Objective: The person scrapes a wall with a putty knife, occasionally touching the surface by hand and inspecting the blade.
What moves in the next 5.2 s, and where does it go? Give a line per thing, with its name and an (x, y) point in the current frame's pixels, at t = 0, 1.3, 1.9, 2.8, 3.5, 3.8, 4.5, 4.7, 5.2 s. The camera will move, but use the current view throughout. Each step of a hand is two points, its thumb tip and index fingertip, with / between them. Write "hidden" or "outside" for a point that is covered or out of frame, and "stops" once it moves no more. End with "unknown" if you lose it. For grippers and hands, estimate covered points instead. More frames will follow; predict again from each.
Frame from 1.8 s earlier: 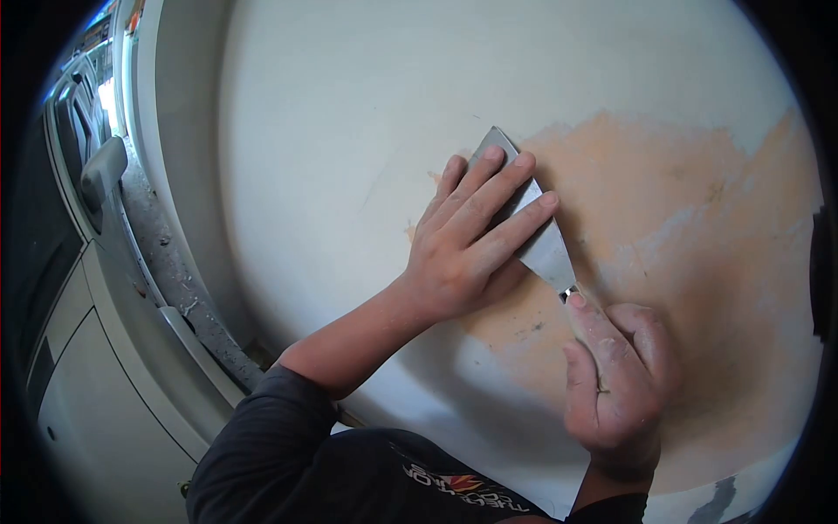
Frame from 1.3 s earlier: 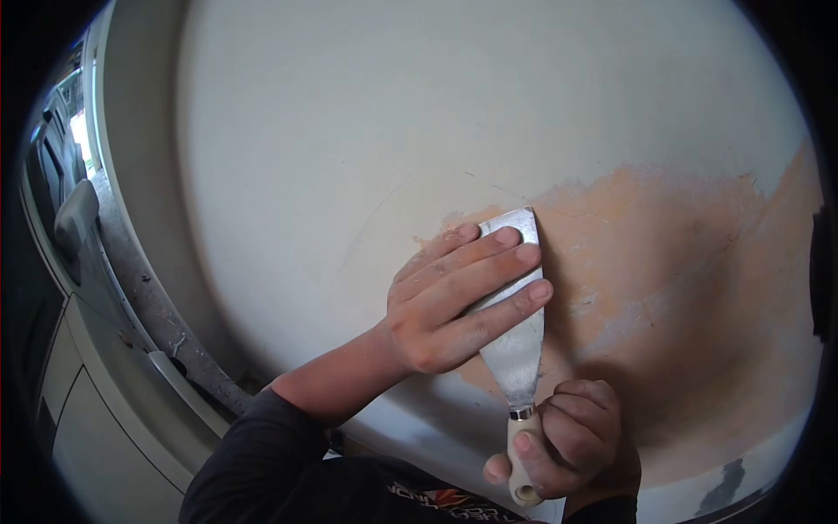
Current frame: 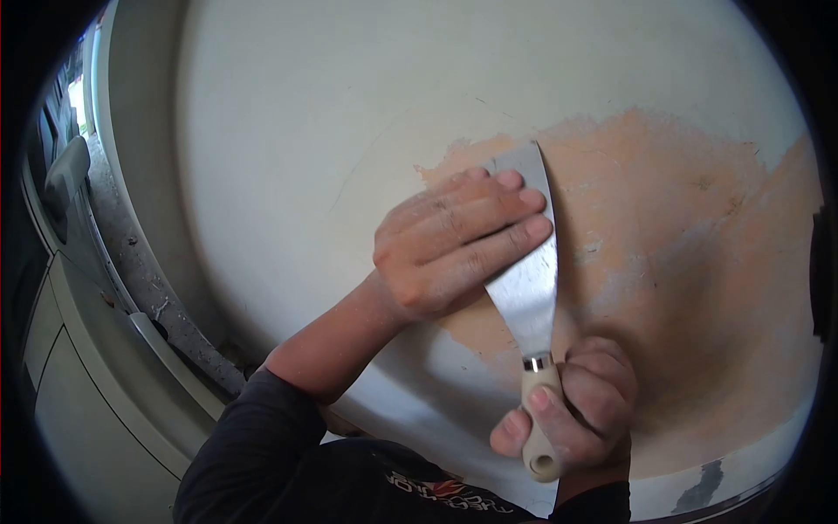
metal putty knife with cream handle: (529, 299) (520, 291) (514, 294) (533, 302) (542, 298) (538, 292) (542, 287) (540, 285) (522, 287)
right hand: (511, 403)/(531, 397) (501, 397)/(517, 395) (499, 402)/(514, 399) (513, 394)/(532, 395) (518, 392)/(543, 394) (522, 387)/(544, 393) (521, 380)/(549, 385) (520, 382)/(546, 386) (514, 383)/(535, 389)

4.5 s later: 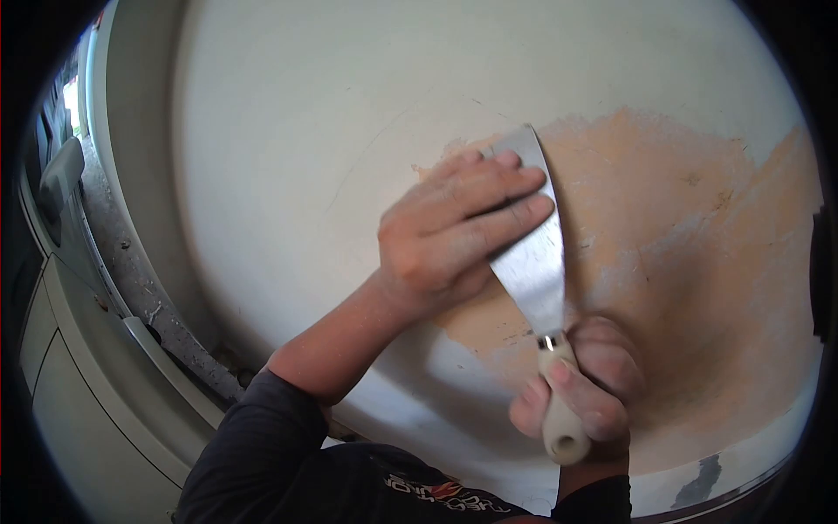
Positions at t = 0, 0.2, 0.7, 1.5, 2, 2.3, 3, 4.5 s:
metal putty knife with cream handle: (537, 280) (535, 278) (517, 280) (521, 278) (520, 281) (522, 292) (512, 282) (511, 289)
left hand: (529, 232)/(541, 200) (523, 222)/(536, 193) (515, 220)/(524, 197) (509, 223)/(523, 197) (513, 229)/(527, 202) (508, 232)/(522, 210) (504, 228)/(516, 208) (501, 222)/(515, 202)
right hand: (518, 372)/(548, 375) (518, 374)/(545, 376) (512, 376)/(534, 379) (507, 377)/(530, 379) (509, 382)/(532, 385) (506, 383)/(534, 388) (499, 370)/(517, 376) (506, 371)/(522, 371)

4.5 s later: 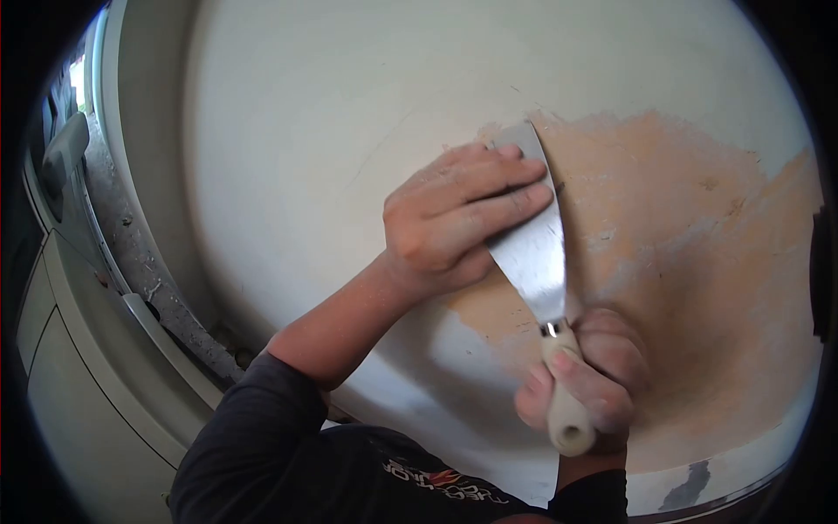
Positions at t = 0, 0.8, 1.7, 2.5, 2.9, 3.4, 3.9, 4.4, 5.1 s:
metal putty knife with cream handle: (538, 274) (558, 274) (552, 266) (540, 279) (531, 275) (542, 278) (533, 270) (549, 269) (451, 409)
left hand: (528, 208)/(545, 189) (541, 209)/(561, 191) (544, 205)/(565, 184) (526, 217)/(538, 190) (521, 203)/(538, 186) (526, 207)/(540, 182) (527, 209)/(534, 180) (547, 212)/(562, 185) (362, 309)/(384, 274)
right hand: (527, 356)/(548, 355) (546, 367)/(577, 373) (531, 349)/(553, 357) (519, 352)/(542, 362) (522, 356)/(546, 368) (522, 356)/(543, 366) (516, 346)/(540, 354) (527, 346)/(553, 354) (473, 434)/(483, 423)

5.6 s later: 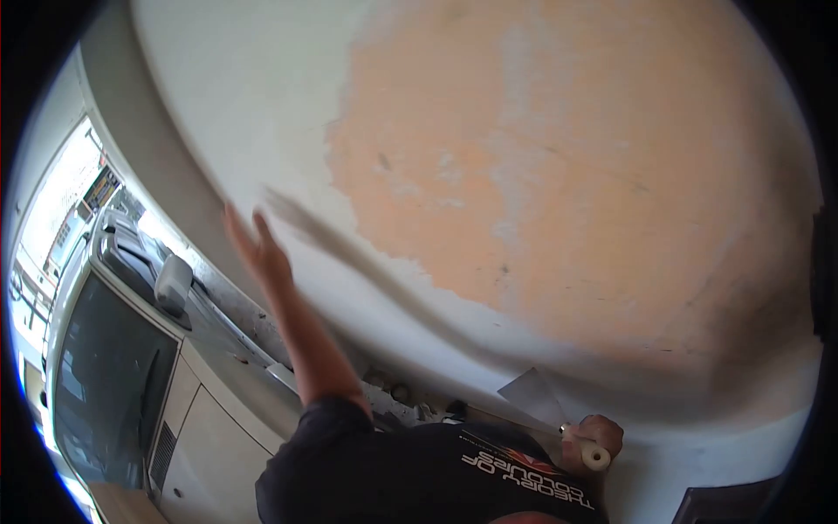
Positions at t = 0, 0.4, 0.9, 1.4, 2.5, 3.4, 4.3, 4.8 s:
metal putty knife with cream handle: (550, 414) (582, 423) (589, 446) (599, 464) (578, 477) (568, 397) (539, 366) (467, 249)
left hand: (256, 213)/(229, 205) (336, 300)/(352, 316) (569, 401)/(561, 400) (603, 425)/(587, 436) (545, 421)/(538, 418) (528, 386)/(516, 380) (490, 348)/(482, 349) (448, 276)/(427, 246)
right hand: (566, 444)/(580, 431) (595, 446)/(607, 430) (589, 504)/(603, 473) (590, 488)/(602, 470) (598, 491)/(606, 486) (587, 429)/(600, 405) (559, 400)/(581, 373) (517, 336)/(534, 308)

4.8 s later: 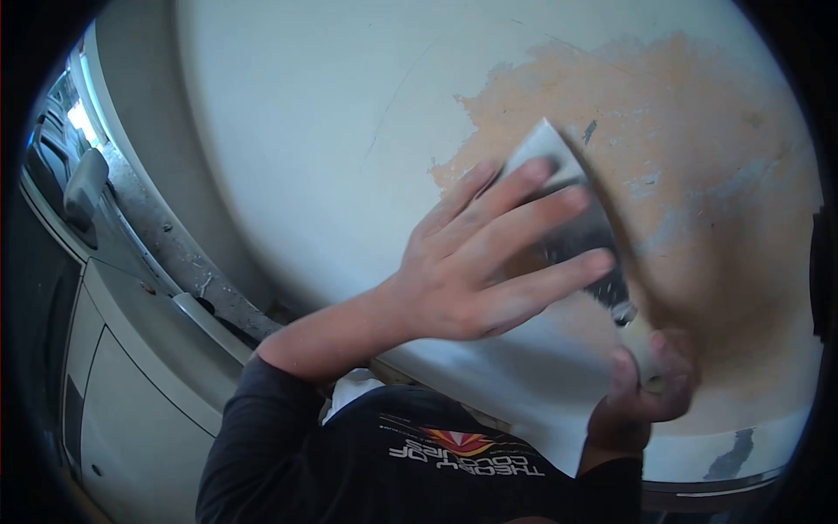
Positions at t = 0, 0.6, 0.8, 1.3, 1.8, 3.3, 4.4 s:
metal putty knife with cream handle: (596, 262) (595, 225) (600, 236) (602, 231) (607, 216) (591, 221) (589, 227)
left hand: (550, 275)/(587, 254) (615, 237)/(638, 238) (612, 237)/(628, 243) (613, 231)/(632, 234) (622, 222)/(640, 221) (604, 241)/(632, 235) (601, 225)/(625, 220)
right hand: (605, 350)/(649, 338) (591, 419)/(644, 363) (613, 419)/(651, 369) (613, 428)/(641, 375) (617, 414)/(655, 355) (607, 406)/(653, 348) (590, 404)/(637, 359)

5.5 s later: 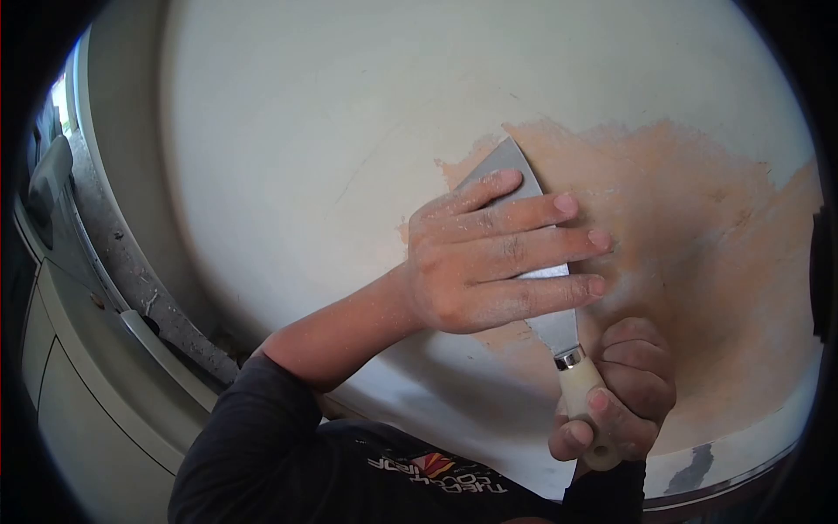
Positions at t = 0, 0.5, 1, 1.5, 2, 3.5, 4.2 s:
right hand: (560, 444)/(592, 401) (570, 435)/(603, 399) (566, 433)/(597, 395) (570, 438)/(608, 396) (566, 441)/(601, 405) (559, 424)/(597, 393) (564, 435)/(604, 402)

